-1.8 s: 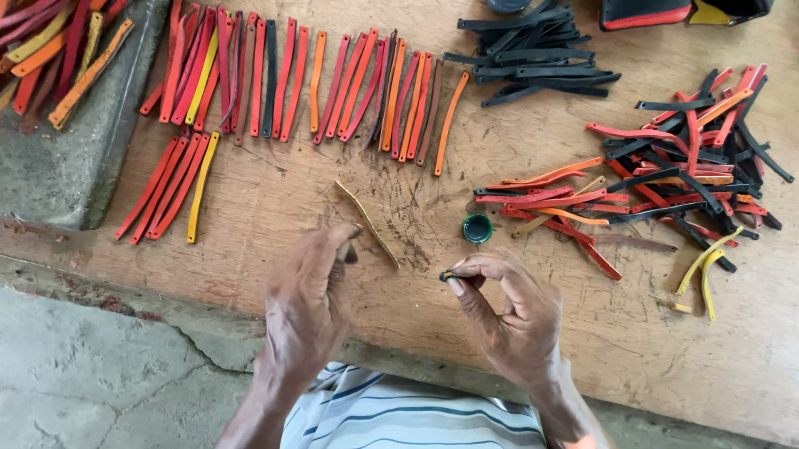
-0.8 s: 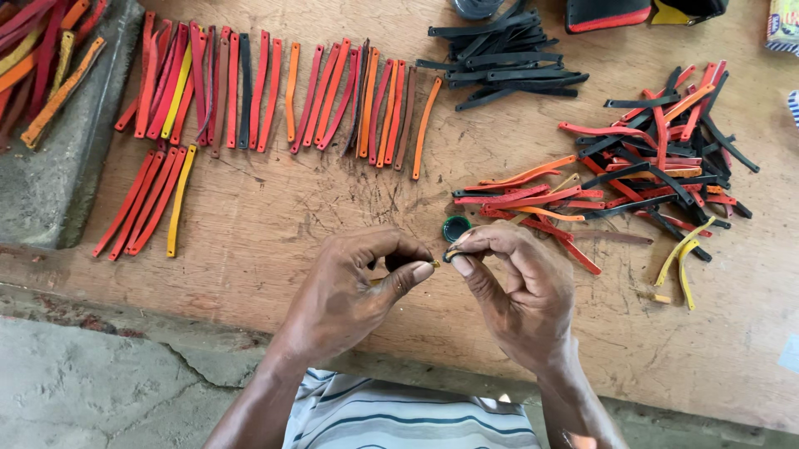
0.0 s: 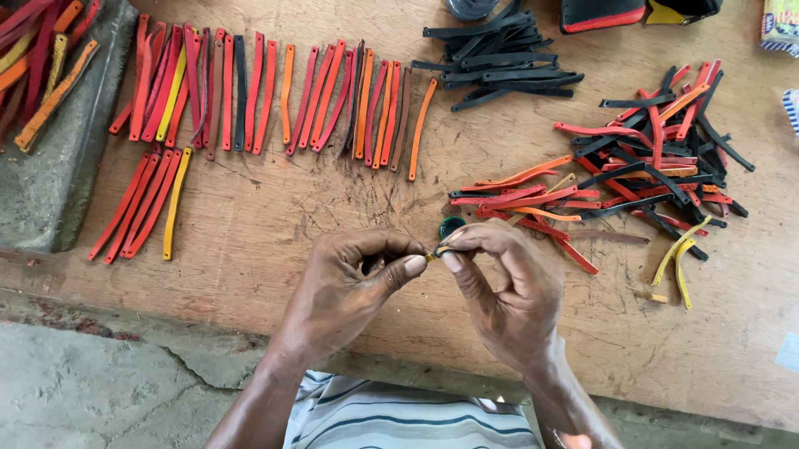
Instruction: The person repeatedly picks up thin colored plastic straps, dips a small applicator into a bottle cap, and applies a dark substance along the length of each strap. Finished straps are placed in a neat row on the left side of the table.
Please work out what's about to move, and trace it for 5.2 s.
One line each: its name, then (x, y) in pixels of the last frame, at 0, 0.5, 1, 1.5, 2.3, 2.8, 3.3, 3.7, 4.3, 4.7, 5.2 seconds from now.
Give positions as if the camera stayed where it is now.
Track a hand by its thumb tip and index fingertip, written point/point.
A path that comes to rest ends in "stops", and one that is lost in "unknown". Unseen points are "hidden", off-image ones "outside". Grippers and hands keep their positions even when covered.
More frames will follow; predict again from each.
yellow strap: (428, 257) (427, 254) (425, 253) (392, 282) (400, 284) (407, 258) (415, 265) (419, 270) (419, 272) (420, 275) (418, 266)
small dark-stained applicator: (441, 252) (435, 253) (435, 248) (434, 241) (459, 228) (455, 229) (456, 226) (452, 220) (448, 218) (451, 211) (432, 240)
left hand: (422, 266)/(425, 257) (421, 264)/(425, 254) (417, 265)/(422, 251) (412, 257)/(415, 245) (400, 261)/(398, 239) (397, 244)/(401, 216) (410, 244)/(417, 212) (414, 250)/(420, 217) (413, 252)/(418, 221) (416, 255)/(419, 225) (409, 245)/(401, 227)
right hand: (450, 256)/(460, 240) (440, 265)/(449, 248) (441, 251)/(450, 238) (443, 252)/(451, 235) (464, 236)/(467, 216) (463, 236)/(469, 222) (465, 236)/(479, 220) (460, 230)/(474, 214) (452, 231)/(466, 216) (459, 220)/(473, 209) (435, 251)/(449, 237)

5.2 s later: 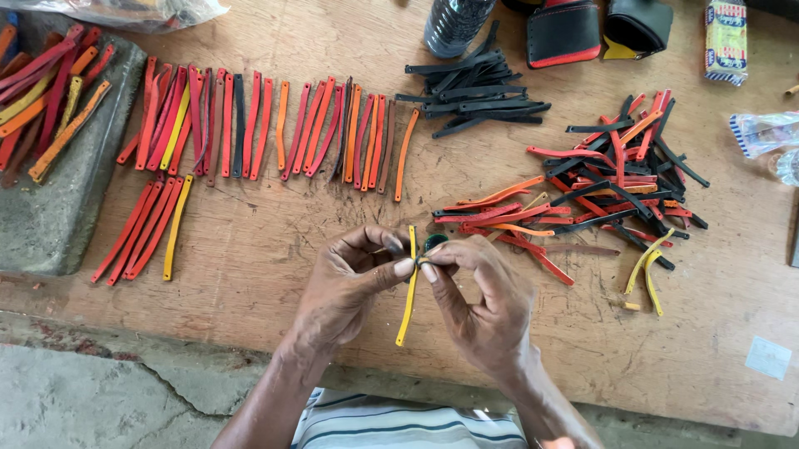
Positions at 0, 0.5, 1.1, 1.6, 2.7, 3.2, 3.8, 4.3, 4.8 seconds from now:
yellow strap: (412, 286) (416, 288) (413, 288) (417, 284) (412, 279) (404, 267) (410, 260) stops
left hand: (403, 267)/(395, 250) (405, 267)/(395, 252) (401, 269)/(387, 252) (401, 266)/(401, 244) (401, 269)/(403, 237) (395, 259)/(394, 233) (397, 264)/(398, 228) stops

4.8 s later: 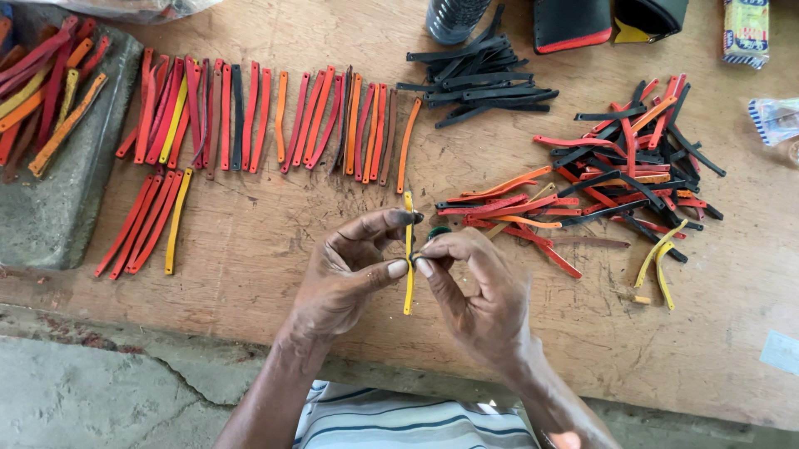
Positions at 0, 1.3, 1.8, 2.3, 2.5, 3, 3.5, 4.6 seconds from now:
yellow strap: (409, 253) (411, 249) (406, 249) (404, 239) (399, 231) (400, 231) (397, 224) (389, 216)
small dark-stained applicator: (417, 256) (421, 258) (416, 262) (418, 268) (412, 290) (415, 275) (418, 266) (425, 260)
left hand: (399, 270)/(400, 219) (405, 287)/(407, 213) (401, 287)/(401, 210) (400, 287)/(398, 203) (399, 283)/(393, 191) (401, 285)/(393, 194) (401, 280)/(390, 188) (379, 261)/(385, 177)
right hand: (421, 263)/(432, 252) (425, 264)/(439, 254) (422, 268)/(434, 256) (425, 277)/(435, 266) (418, 295)/(428, 284) (419, 281)/(430, 269) (424, 275)/(435, 264) (433, 267)/(446, 253)

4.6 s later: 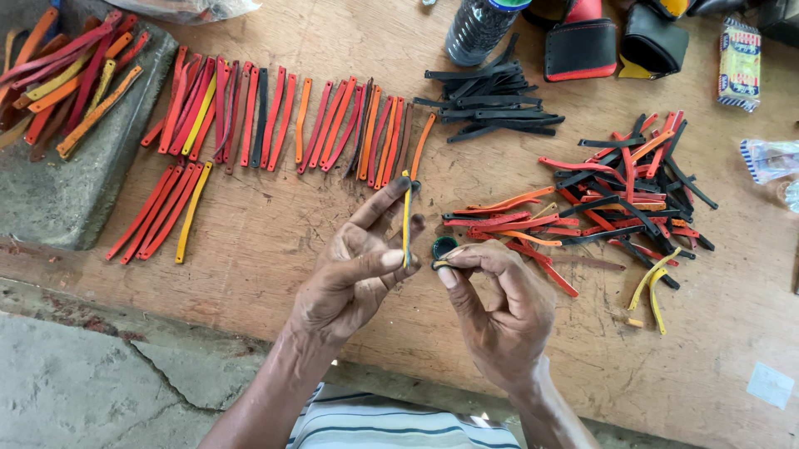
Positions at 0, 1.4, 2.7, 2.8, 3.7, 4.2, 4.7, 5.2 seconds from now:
yellow strap: (407, 221) (408, 210) (280, 259) (283, 249) (276, 237) (276, 237) (248, 219) (228, 222)
small dark-stained applicator: (439, 264) (436, 239) (364, 274) (348, 276) (349, 269) (356, 259) (358, 265) (365, 267)
left hand: (398, 262)/(403, 184) (408, 239)/(404, 180) (248, 301)/(279, 210) (251, 294)/(263, 212) (297, 253)/(270, 220) (252, 244)/(223, 234) (254, 228)/(205, 206) (237, 234)/(189, 208)
right hand: (446, 272)/(460, 259) (441, 253)/(453, 243) (379, 283)/(382, 269) (361, 284)/(363, 271) (362, 273)/(364, 260) (368, 265)/(372, 250) (372, 270)/(372, 256) (376, 274)/(379, 261)

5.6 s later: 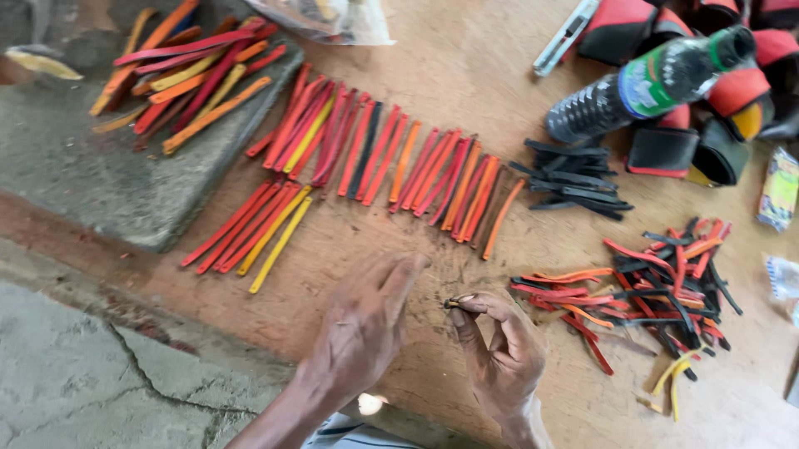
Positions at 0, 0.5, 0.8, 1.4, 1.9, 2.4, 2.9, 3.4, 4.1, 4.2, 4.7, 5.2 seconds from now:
orange strap: (568, 277) (568, 277) (568, 277) (572, 275) (557, 226) (477, 269) (480, 287) (491, 295) (519, 319) (519, 319) (516, 317) (514, 313)
small dark-stained applicator: (452, 303) (547, 326) (546, 328) (556, 324) (542, 319) (519, 310) (513, 309) (518, 307) (542, 315) stops
left hand: (396, 288)/(423, 249) (543, 276)/(545, 269) (557, 284)/(562, 270) (560, 279)/(564, 255) (538, 251)/(560, 229) (477, 294)/(485, 271) (471, 301)/(474, 285) (490, 305)/(491, 289) (516, 328)/(513, 316) (518, 327)/(515, 317) (513, 322)/(512, 316) (507, 319)/(508, 312)
right hand: (457, 318)/(469, 305) (547, 336)/(564, 334) (548, 338)/(565, 335) (555, 329)/(574, 332) (541, 326)/(557, 326) (519, 315)/(536, 300) (513, 318)/(526, 296) (520, 317)/(532, 296) (546, 321)/(555, 313) stops

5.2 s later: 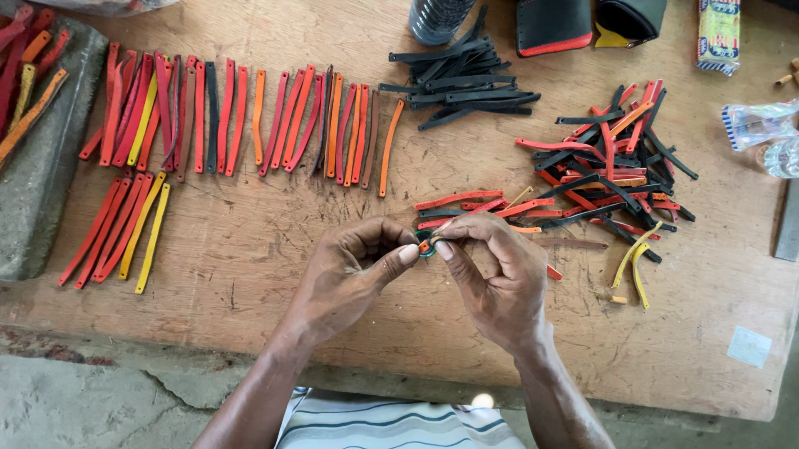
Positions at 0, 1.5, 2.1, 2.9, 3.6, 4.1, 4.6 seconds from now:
orange strap: (423, 247) (394, 292) (386, 287) (389, 293) (396, 290) (397, 293) (391, 284)
small dark-stained applicator: (434, 239) (424, 243) (432, 242) (434, 239) (418, 232) (421, 223) (412, 252)
left hand: (412, 255)/(416, 248) (406, 254)/(409, 244) (394, 255)/(386, 243) (388, 273)/(389, 242) (390, 270)/(392, 247) (392, 276)/(396, 253) (388, 266)/(391, 244)
right hand: (439, 249)/(449, 233) (429, 251)/(442, 242) (437, 242)/(440, 230) (439, 248)/(442, 235) (425, 241)/(435, 225) (428, 231)/(440, 219) (417, 258)/(426, 248)

